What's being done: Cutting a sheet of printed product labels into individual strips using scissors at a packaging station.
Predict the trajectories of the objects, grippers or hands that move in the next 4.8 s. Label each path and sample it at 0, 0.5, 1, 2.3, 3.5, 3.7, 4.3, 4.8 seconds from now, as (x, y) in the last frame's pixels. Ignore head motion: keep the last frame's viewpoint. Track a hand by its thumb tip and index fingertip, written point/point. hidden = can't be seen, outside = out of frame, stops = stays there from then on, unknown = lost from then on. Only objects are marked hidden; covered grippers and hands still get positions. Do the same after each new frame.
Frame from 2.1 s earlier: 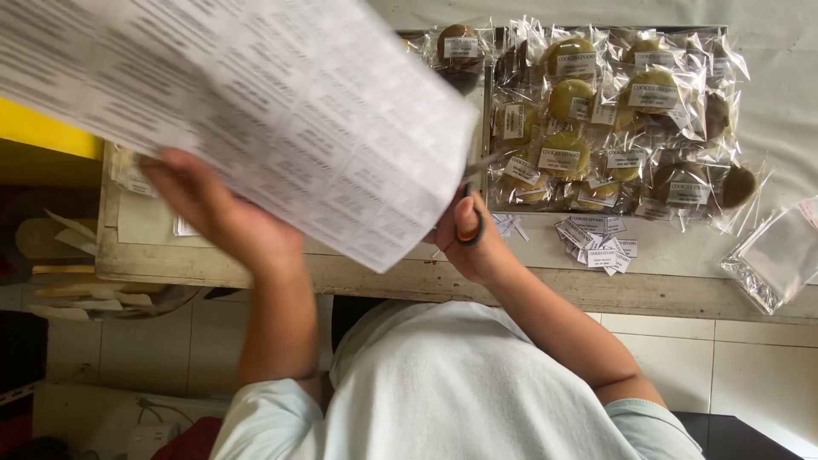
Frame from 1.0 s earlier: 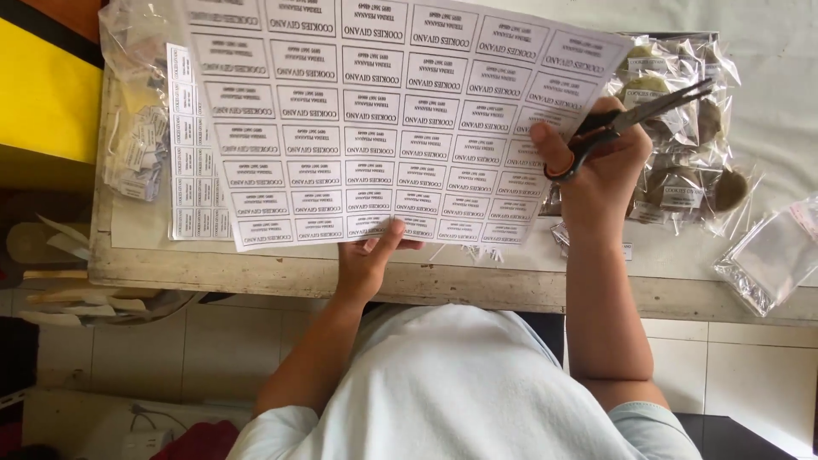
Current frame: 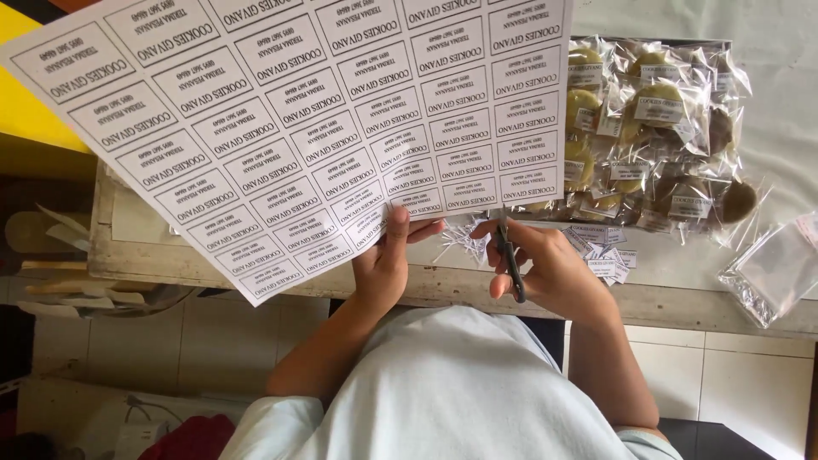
printed label sheet: (339, 121) (346, 128) (346, 129) (376, 141) (391, 157) (391, 157) (405, 167) (404, 168)
black-handled scissors: (506, 248) (512, 243) (509, 240) (522, 235) (529, 233) stops
left hand: (404, 217)/(378, 177) (409, 223)/(399, 188) (406, 222)/(406, 191) (429, 221)/(456, 207) (438, 243)/(464, 237) (437, 242)/(465, 236) (438, 250)/(464, 244) (439, 251)/(466, 244)
right hand: (483, 296)/(482, 244) (483, 295)/(487, 251) (480, 286)/(486, 241) (483, 275)/(505, 257) (494, 271)/(519, 261) (493, 269)/(513, 252) (505, 276)/(520, 255) (500, 269)/(528, 260)

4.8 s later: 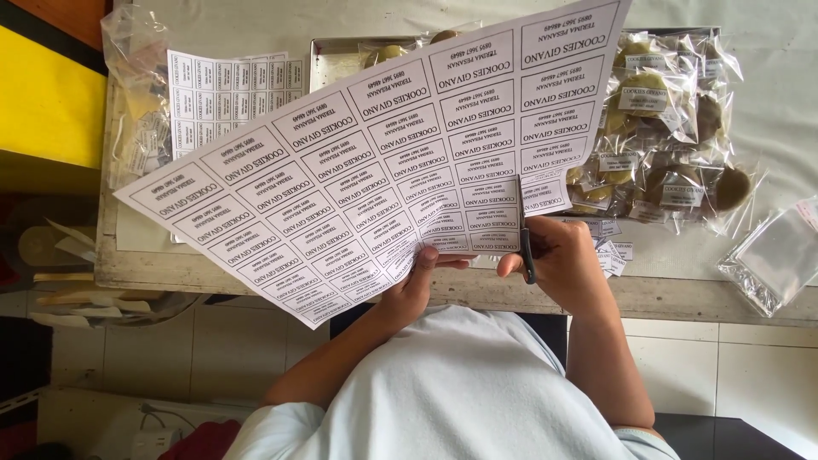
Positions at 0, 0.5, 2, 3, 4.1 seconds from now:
printed label sheet: (396, 172) (404, 178) (417, 193) (424, 200) (431, 211)
black-handled scissors: (524, 231) (528, 230) (534, 224) (539, 217) (546, 211)
left hand: (433, 252)/(460, 245) (441, 257)/(466, 249) (447, 264)/(472, 258) (450, 272)/(475, 267) (457, 277)/(484, 275)
right hand: (494, 269)/(522, 258) (495, 266)/(520, 254) (495, 260)/(518, 244) (503, 257)/(521, 233) (512, 245)/(530, 226)

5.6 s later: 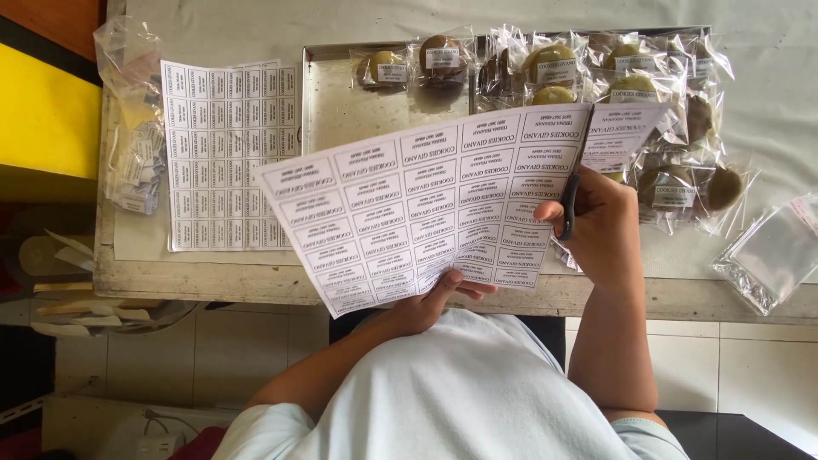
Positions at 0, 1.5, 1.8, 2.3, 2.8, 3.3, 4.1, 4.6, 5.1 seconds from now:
printed label sheet: (435, 208) (369, 121) (365, 117) (363, 124) (361, 126) (356, 129) (351, 135) (364, 135) (377, 135)
black-handled scissors: (573, 179) (512, 260) (492, 246) (491, 242) (492, 242) (492, 242) (496, 234) (499, 230) (504, 227)
cut strip of labels: (613, 143) (552, 174) stops
left hand: (461, 278)/(484, 280) (414, 202)/(391, 166) (419, 206)/(390, 166) (428, 221)/(385, 180) (430, 223)/(385, 182) (429, 223)/(380, 184) (432, 228)/(383, 193) (435, 229)/(381, 192) (438, 230)/(396, 189)
right hand: (523, 208)/(554, 209) (480, 300)/(494, 268) (465, 279)/(465, 246) (463, 282)/(466, 249) (465, 284)/(469, 251) (463, 283)/(467, 245) (465, 271)/(478, 249) (467, 271)/(480, 246) (469, 265)/(487, 248)

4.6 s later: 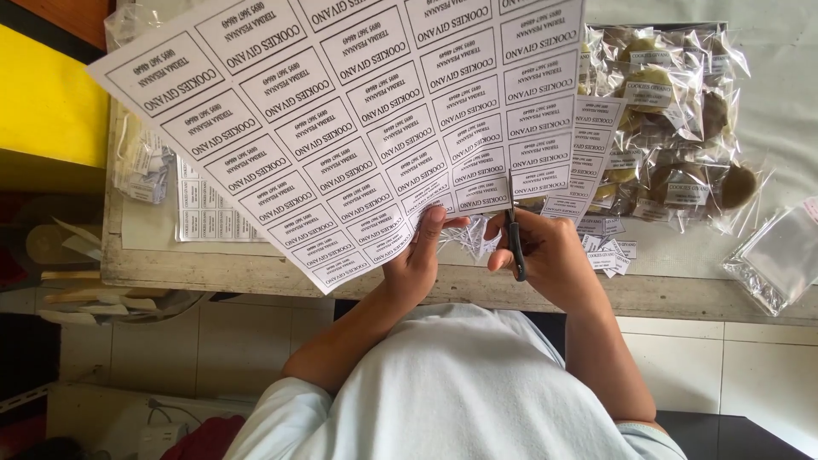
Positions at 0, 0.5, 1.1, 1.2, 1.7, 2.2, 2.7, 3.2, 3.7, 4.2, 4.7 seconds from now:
printed label sheet: (377, 128) (391, 128) (400, 131) (403, 131) (413, 133) (424, 137) (431, 140) (437, 143) (445, 147) (450, 150) (456, 158)
black-handled scissors: (513, 226) (518, 223) (524, 221) (525, 221) (528, 217) (531, 216) (535, 215) (538, 214) (542, 211) (545, 207) (550, 202)
left hand: (446, 224)/(393, 186) (449, 226)/(408, 183) (455, 229)/(428, 181) (454, 229)/(429, 184) (461, 233)/(437, 185) (464, 240)/(443, 196) (463, 240)/(453, 198) (468, 245)/(462, 207) (474, 249)/(464, 209) (473, 253)/(464, 212) (476, 257)/(465, 215)
right hand: (480, 267)/(493, 243) (482, 261)/(500, 244) (486, 254)/(509, 245) (487, 255)/(509, 245) (489, 251)/(511, 239) (489, 254)/(513, 240) (494, 253)/(514, 236) (493, 252)/(523, 245) (500, 249)/(527, 241) (500, 242)/(531, 239) (506, 241)/(536, 235)

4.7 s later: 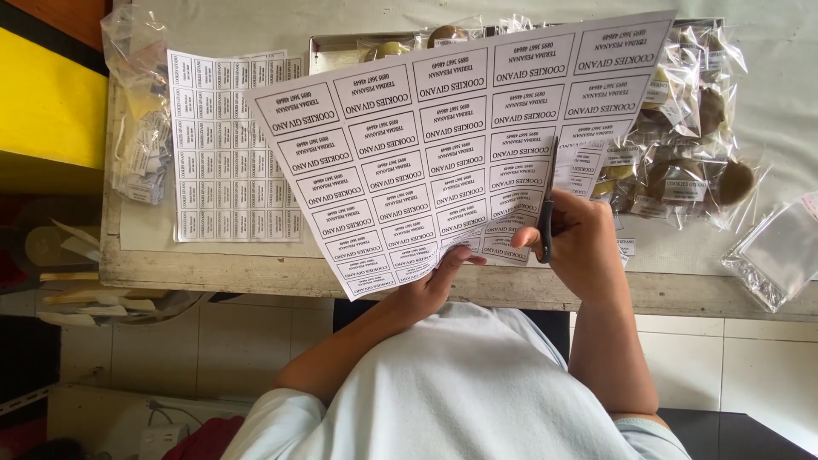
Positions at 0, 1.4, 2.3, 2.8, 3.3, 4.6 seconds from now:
printed label sheet: (454, 158) (463, 176) (467, 186) (461, 192) (464, 176) (415, 104)
black-handled scissors: (548, 202) (558, 195) (570, 187) (578, 180) (572, 156) (563, 252)
cut strip of labels: hidden hidden hidden (635, 130) (603, 121) (501, 255)
left hand: (475, 257)/(463, 215) (476, 270)/(463, 225) (475, 278)/(461, 230) (479, 279)/(465, 231) (483, 277)/(468, 227) (359, 185)/(329, 140)
right hand: (505, 241)/(535, 234) (515, 233)/(547, 230) (528, 223)/(557, 222) (529, 219)/(563, 225) (525, 173)/(553, 203) (548, 263)/(528, 237)

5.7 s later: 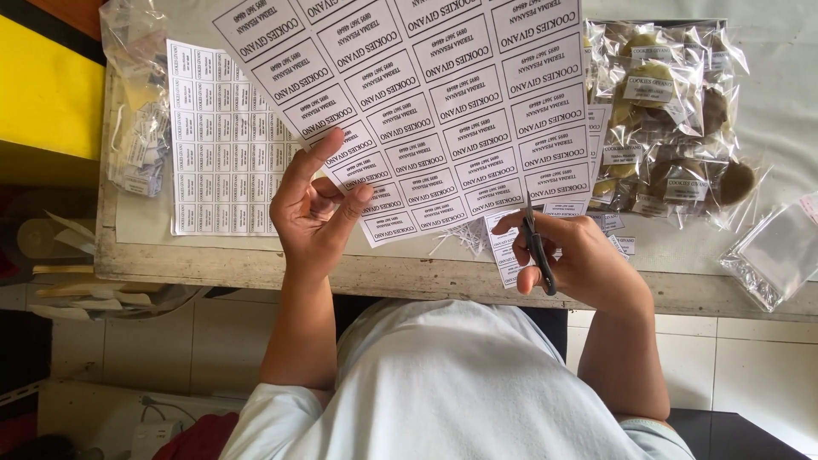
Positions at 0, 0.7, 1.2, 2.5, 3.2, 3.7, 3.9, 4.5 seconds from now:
printed label sheet: (435, 109) (431, 108) (443, 112) (463, 123) (471, 129) (477, 135) (477, 136) (490, 155)
black-handled scissors: (534, 240) (540, 231) (546, 232) (557, 227) (560, 227) (560, 227) (561, 225) (563, 238)
left hand: (361, 191)/(329, 138) (362, 199)/(327, 152) (378, 206)/(347, 161) (395, 213)/(370, 175) (397, 220)/(377, 184) (400, 223)/(382, 192) (399, 224)/(381, 194) (404, 231)/(392, 208)
right hand: (514, 291)/(503, 235) (510, 275)/(519, 246) (516, 274)/(526, 247) (527, 268)/(551, 257) (527, 274)/(550, 258) (531, 279)/(548, 253) (533, 274)/(551, 251) (544, 294)/(558, 267)

